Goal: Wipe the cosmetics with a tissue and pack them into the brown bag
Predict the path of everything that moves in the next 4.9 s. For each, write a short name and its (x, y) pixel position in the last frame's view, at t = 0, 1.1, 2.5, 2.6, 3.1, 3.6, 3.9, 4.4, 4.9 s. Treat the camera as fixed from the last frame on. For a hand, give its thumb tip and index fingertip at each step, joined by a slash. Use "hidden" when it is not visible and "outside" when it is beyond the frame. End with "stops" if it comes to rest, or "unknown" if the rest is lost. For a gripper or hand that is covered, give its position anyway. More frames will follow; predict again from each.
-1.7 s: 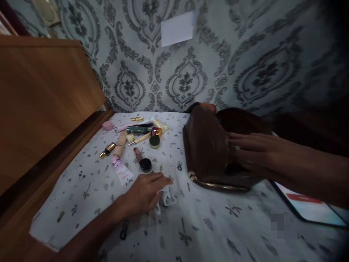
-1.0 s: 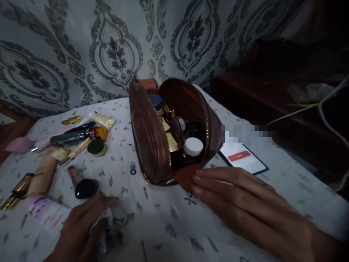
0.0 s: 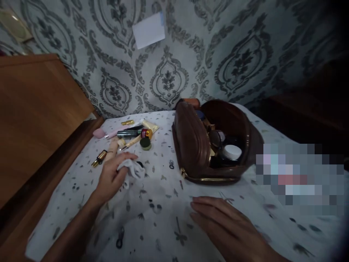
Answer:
white tissue: (133, 169) (119, 152) (158, 207) (159, 210) (162, 209) (157, 215) (155, 213) (159, 213) (164, 209)
red lip tint with pink cap: hidden hidden (170, 199) (175, 193) (173, 196) (175, 201) (174, 205) (171, 207) (174, 209)
left hand: (125, 164)/(135, 159) (123, 154)/(123, 154) (154, 207)/(170, 199) (153, 209)/(171, 201) (170, 222)/(173, 198) (165, 216)/(170, 207) (166, 225)/(170, 205) (165, 223)/(173, 210) (172, 241)/(176, 200)
right hand: (211, 220)/(191, 216) (167, 201)/(160, 202) (166, 208)/(164, 203) (170, 204)/(168, 196) (175, 196)/(171, 181) (176, 194)/(170, 180) (173, 195)/(173, 193) (175, 198)/(172, 193) (173, 202)/(171, 194)

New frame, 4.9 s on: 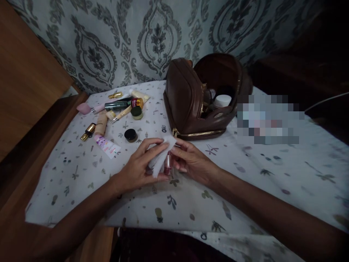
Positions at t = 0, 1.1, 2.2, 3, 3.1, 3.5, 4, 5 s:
white tissue: (161, 155) (161, 156) (156, 161) hidden hidden hidden hidden (194, 160)
red lip tint with pink cap: (169, 161) (170, 160) (174, 146) (229, 89) (226, 94) hidden hidden hidden
left hand: (169, 178)/(172, 144) (168, 177)/(173, 145) (158, 154)/(153, 157) (200, 140)/(219, 118) (199, 141)/(217, 120) (199, 141)/(216, 119) (199, 142)/(215, 121) (189, 154)/(197, 149)
right hand: (169, 146)/(166, 146) (171, 143)/(173, 148) (178, 138)/(182, 141) (228, 84)/(228, 76) (225, 90)/(222, 89) (213, 109)/(214, 114) (223, 117)/(216, 121) (207, 92)/(205, 102)

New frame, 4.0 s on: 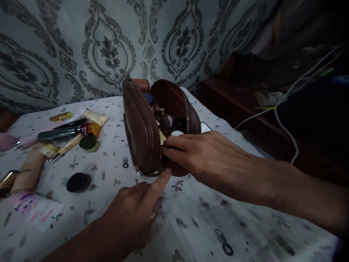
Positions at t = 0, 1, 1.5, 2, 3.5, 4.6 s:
white tissue: hidden (151, 233) (106, 240) (59, 247) hidden (65, 218)
left hand: (157, 195)/(170, 169) (144, 226)/(156, 208) (107, 251)/(122, 232) (66, 234)/(83, 211) (67, 115)/(65, 110) (65, 203)/(87, 201)
right hand: (179, 158)/(173, 163) (161, 125)/(161, 135) unknown

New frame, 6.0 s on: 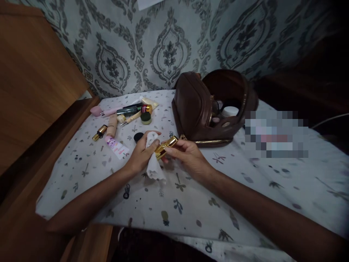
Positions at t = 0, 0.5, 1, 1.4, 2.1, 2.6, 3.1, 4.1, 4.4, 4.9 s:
white tissue: (154, 160) (146, 163) (150, 147) (157, 151) (157, 146) (152, 143) (154, 149) (150, 150) (152, 149) (152, 152)
gold lipstick tube: (166, 146) (165, 154) (172, 146) (172, 146) (170, 145) (169, 147) (169, 146) (166, 143) stops
left hand: (163, 140)/(161, 135) (159, 133)/(162, 143) (145, 125)/(156, 131) (166, 143)/(166, 146) (166, 143)/(166, 139) (159, 140)/(167, 136) (157, 136)/(156, 141) (155, 131)/(148, 145) (157, 133)/(152, 141) (159, 135)/(154, 143)
right hand: (163, 148)/(162, 149) (159, 162)/(153, 151) (167, 144)/(163, 154) (165, 146)/(166, 147) (167, 144)/(160, 150) (163, 146)/(169, 160) (168, 140)/(169, 151) (164, 148)/(167, 144) (165, 146)/(167, 144) (167, 142)/(167, 149)

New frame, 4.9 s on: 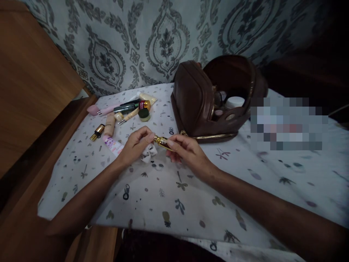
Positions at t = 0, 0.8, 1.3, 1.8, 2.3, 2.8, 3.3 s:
white tissue: (149, 151) (140, 134) (154, 153) (155, 151) (151, 133) (157, 141) (160, 155)
gold lipstick tube: (163, 142) (164, 138) (164, 148) (165, 157) (156, 147) (155, 140) (174, 150)
left hand: (156, 133)/(152, 141) (138, 122)/(142, 122) (163, 151)/(156, 146) (154, 145)/(153, 148) (147, 136)/(152, 134) (162, 141)/(159, 143) (173, 155)/(169, 155)
right hand: (165, 140)/(166, 146) (169, 135)/(172, 146) (162, 148)/(163, 153) (161, 144)/(162, 163) (156, 154)/(161, 153) (157, 155)/(164, 154) (169, 152)/(167, 149)

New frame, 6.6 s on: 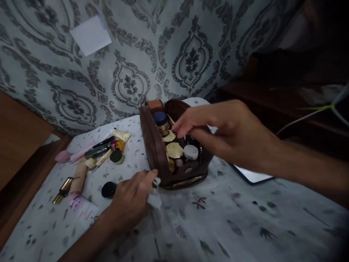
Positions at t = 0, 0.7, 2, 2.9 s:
white tissue: (154, 194) (93, 150) (85, 243) hidden
dark green bottle: (97, 151) (97, 151) (128, 213) (127, 213)
left hand: (138, 191)/(155, 168) (87, 153)/(95, 143) (87, 241)/(100, 214) (106, 236)/(106, 213)
right hand: (188, 131)/(182, 146) (156, 221)/(147, 240) (126, 240)/(129, 220) (122, 251)/(126, 229)

